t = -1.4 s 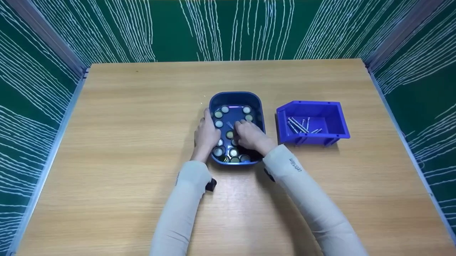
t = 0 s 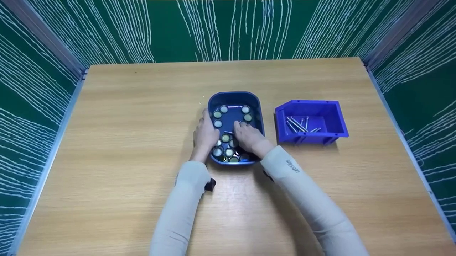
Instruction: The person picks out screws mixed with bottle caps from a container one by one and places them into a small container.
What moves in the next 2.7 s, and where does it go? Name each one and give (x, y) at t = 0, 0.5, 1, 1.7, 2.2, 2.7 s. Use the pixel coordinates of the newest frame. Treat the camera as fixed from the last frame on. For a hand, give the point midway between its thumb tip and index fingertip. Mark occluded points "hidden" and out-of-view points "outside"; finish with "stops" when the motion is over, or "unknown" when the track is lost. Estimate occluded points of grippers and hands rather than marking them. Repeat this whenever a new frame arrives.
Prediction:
long silver screw: hidden (230, 129) (229, 121) (243, 109) (263, 103) (292, 106)
right hand: (248, 132) (249, 131) (244, 123) (257, 111) (276, 106) (305, 107)

